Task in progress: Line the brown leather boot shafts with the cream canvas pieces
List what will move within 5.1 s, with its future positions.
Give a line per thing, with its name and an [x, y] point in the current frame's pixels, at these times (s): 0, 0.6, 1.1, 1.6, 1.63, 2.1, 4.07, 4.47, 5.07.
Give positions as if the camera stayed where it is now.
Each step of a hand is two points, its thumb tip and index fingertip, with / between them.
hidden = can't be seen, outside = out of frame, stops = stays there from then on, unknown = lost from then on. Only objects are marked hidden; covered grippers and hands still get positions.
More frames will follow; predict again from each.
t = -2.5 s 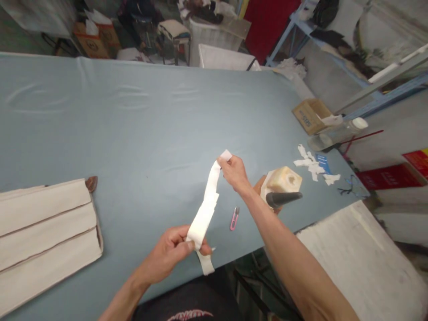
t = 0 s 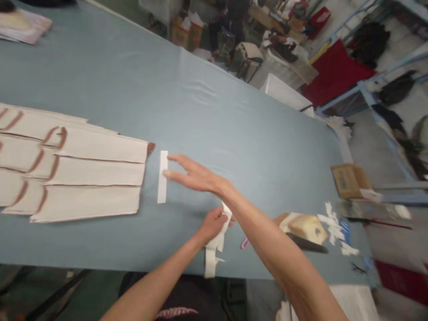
bundle of cream fabric strips: [218, 239] [225, 224] [224, 223] [234, 221] [235, 220] [233, 233] [240, 233] [254, 233] [255, 234]
left hand: [234, 212]/[234, 213] [232, 200]/[233, 196] [229, 198]/[231, 194] [236, 201]/[239, 207] [237, 204]/[240, 209] [234, 226]/[236, 217] unknown
right hand: [166, 176]/[168, 160] [229, 223]/[226, 216] [226, 220]/[221, 222] [235, 227]/[231, 226] [237, 228]/[232, 227] [241, 243]/[239, 247] [254, 257]/[246, 236] [269, 239]/[254, 226] [258, 226]/[249, 219]

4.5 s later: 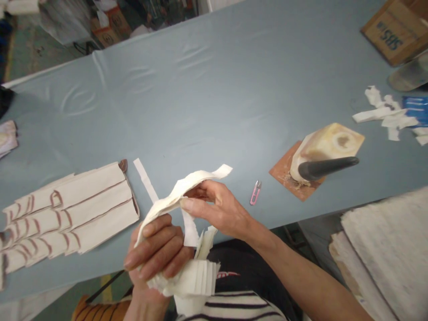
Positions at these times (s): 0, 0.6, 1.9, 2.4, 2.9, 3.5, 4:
bundle of cream fabric strips: [160, 210] [172, 206] [172, 227] [148, 250] [173, 216] [203, 175] [213, 159]
short white fabric strip: hidden hidden hidden hidden [238, 126] [228, 178] [244, 175]
right hand: [182, 207]/[180, 197] [177, 197]/[177, 192] [213, 175]/[204, 173] [219, 142]/[221, 142] [241, 116]/[240, 118] [219, 164]/[218, 171] [240, 172]/[235, 178]

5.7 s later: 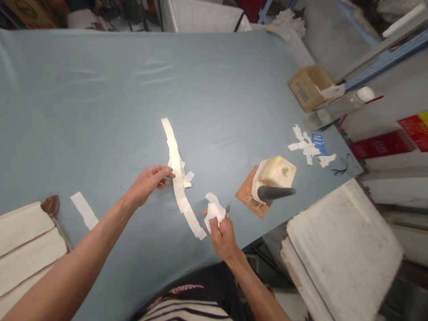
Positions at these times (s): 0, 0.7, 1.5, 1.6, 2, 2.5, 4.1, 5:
short white fabric strip: [215, 211] [167, 290] [134, 307] [127, 318] outside outside outside outside
left hand: [176, 168]/[173, 174] [148, 296]/[162, 288] outside/[139, 315] outside outside outside outside outside
right hand: [210, 215]/[200, 215] [160, 294]/[151, 299] outside outside outside outside [109, 222]/[118, 214] outside

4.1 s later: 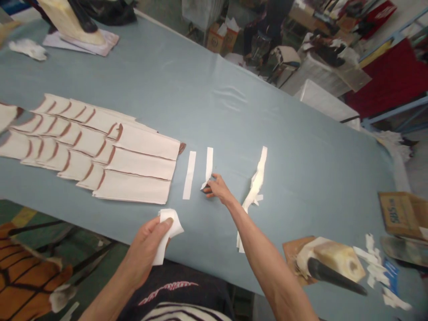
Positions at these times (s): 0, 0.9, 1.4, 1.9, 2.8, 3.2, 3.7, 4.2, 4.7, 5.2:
short white fabric strip: hidden [220, 223] [219, 221] [242, 229] [230, 161] [226, 169] stops
short white fabric strip: [167, 230] [233, 245] [190, 239] [125, 231] [201, 162] [226, 163] [228, 212] [198, 192] [197, 173] [198, 171]
left hand: [177, 220]/[175, 228] [219, 229]/[204, 244] unknown
right hand: [202, 178]/[205, 177] [221, 223]/[222, 240] [231, 224]/[226, 235] [242, 224]/[240, 245] [224, 167]/[224, 169] [231, 187]/[237, 184] [220, 185]/[209, 188] [198, 171]/[196, 175] [196, 160]/[198, 159] [198, 155]/[200, 152]

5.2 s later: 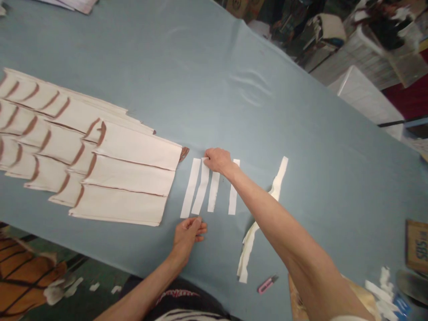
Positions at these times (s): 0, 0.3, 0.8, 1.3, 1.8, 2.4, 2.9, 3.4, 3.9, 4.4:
short white fabric strip: [214, 187] [214, 187] [214, 187] [214, 187] [216, 178] [218, 165] [218, 160] [222, 165] [221, 168] [227, 170]
short white fabric strip: [201, 187] [201, 187] [201, 176] [203, 176] [202, 179] [202, 175] stops
left hand: [202, 217]/[203, 225] [203, 232]/[200, 231] [208, 202]/[204, 196] [204, 198]/[197, 193] [203, 196]/[196, 193] [185, 191]/[191, 194] [217, 182]/[217, 179] [215, 192]/[214, 192] [216, 197]/[223, 187] [231, 235]/[227, 224]
right hand: [203, 163]/[206, 158] [203, 163]/[206, 158] [204, 159]/[207, 156] [206, 159]/[209, 161] [205, 153]/[210, 153] [219, 136]/[215, 138] [220, 133]/[217, 136] [233, 117]/[228, 118] [248, 156]/[241, 157] [268, 265]/[263, 262]

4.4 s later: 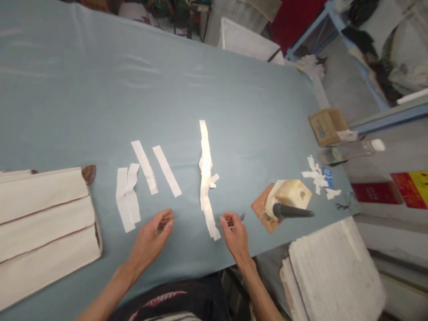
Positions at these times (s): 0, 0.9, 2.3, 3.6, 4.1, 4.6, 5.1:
bundle of cream fabric strips: [206, 178] [200, 171] [204, 182] [205, 182] [205, 186] [201, 181] [202, 185]
left hand: [171, 219]/[171, 211] [199, 179]/[201, 181] [199, 187]/[211, 191] [209, 216]/[213, 220] [208, 228]/[204, 230] [203, 174]/[199, 171] [206, 168]/[203, 167]
right hand: [220, 217]/[218, 218] [212, 192]/[209, 194] [208, 230]/[202, 234] [214, 238]/[206, 248] [225, 210]/[224, 208] [210, 172]/[212, 167] [207, 170]/[202, 168]

